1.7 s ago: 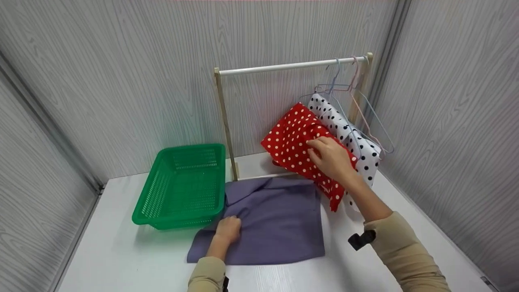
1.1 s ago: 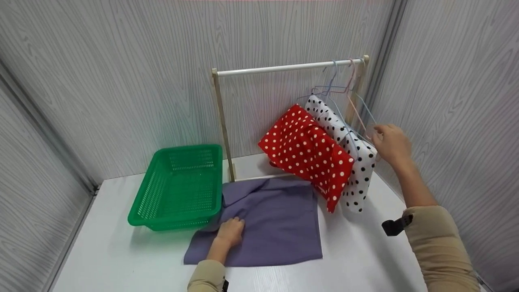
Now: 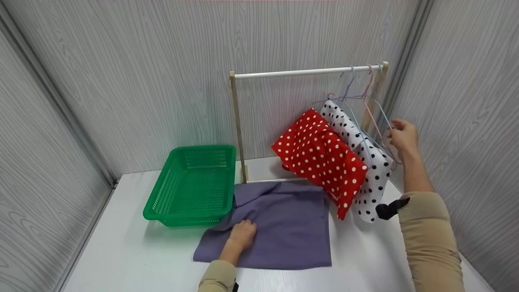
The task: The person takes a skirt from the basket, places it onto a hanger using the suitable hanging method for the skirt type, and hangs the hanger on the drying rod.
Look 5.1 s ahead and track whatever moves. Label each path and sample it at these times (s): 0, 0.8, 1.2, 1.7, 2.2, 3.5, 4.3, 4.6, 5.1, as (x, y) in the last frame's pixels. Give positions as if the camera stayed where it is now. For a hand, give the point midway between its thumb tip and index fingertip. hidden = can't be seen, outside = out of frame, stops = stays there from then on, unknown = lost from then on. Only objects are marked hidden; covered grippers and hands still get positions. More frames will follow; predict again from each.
light blue wire hanger: (376, 110) (383, 102) (387, 106) (392, 126) (382, 151) (321, 191) (326, 192) (331, 196) (332, 194)
left hand: (247, 230) (248, 229) (248, 229) (248, 229) (248, 229) (260, 228) (321, 254) (320, 243) (290, 208)
right hand: (388, 122) (392, 115) (393, 121) (389, 132) (382, 144) (318, 167) (321, 171) (323, 173) (325, 174)

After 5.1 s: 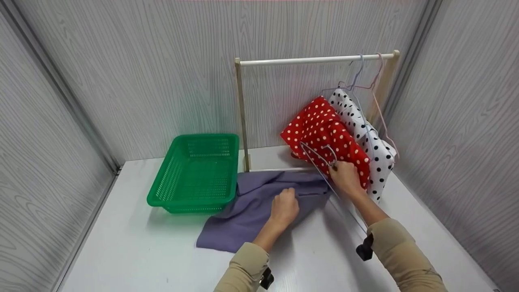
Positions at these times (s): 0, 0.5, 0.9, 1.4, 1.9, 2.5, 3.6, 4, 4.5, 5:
purple skirt: (264, 206) (267, 201) (265, 196) (265, 195) (260, 211) (266, 214) (260, 215) (259, 215) (269, 203) (275, 205)
light blue wire hanger: (331, 183) (330, 176) (329, 176) (315, 185) (310, 199) (311, 203) (285, 207) (282, 208) (276, 206) (261, 198)
left hand: (289, 194) (261, 171) (252, 164) (259, 159) (290, 204) (289, 238) (285, 210) (281, 209) (275, 209) (260, 199)
right hand: (327, 164) (329, 161) (327, 166) (315, 173) (309, 173) (308, 174) (293, 221) (299, 225) (303, 205) (315, 202)

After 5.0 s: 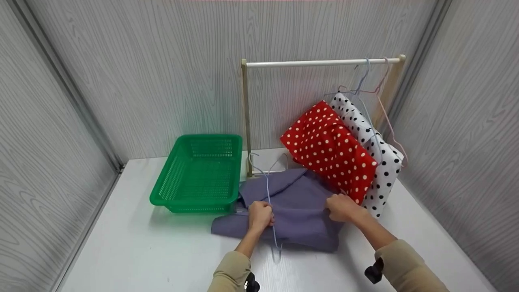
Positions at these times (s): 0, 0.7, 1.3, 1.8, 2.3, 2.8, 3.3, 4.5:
light blue wire hanger: (270, 204) (274, 202) (281, 206) (277, 203) (277, 203) (279, 203) (286, 202) (297, 200)
left hand: (269, 205) (271, 205) (277, 211) (272, 210) (272, 210) (274, 211) (282, 210) (252, 191)
right hand: (324, 207) (312, 214) (286, 191) (279, 184) (268, 167) (276, 185) (285, 176) (292, 176)

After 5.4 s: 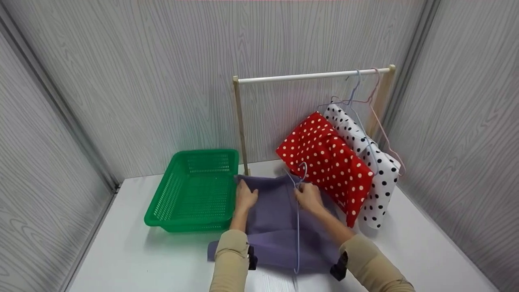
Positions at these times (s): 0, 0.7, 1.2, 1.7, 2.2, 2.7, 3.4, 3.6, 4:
purple skirt: (280, 223) (282, 223) (287, 224) (285, 222) (286, 221) (292, 207) (294, 191) (294, 180) (302, 164)
light blue wire hanger: (298, 211) (307, 205) (315, 201) (312, 200) (310, 182) (304, 167) (309, 147) (310, 137) (318, 120)
left hand: (244, 180) (236, 204) (226, 214) (223, 213) (224, 216) stops
right hand: (291, 188) (302, 182) (306, 181) (301, 182) (302, 172) (296, 158) (302, 138) (304, 128) (312, 112)

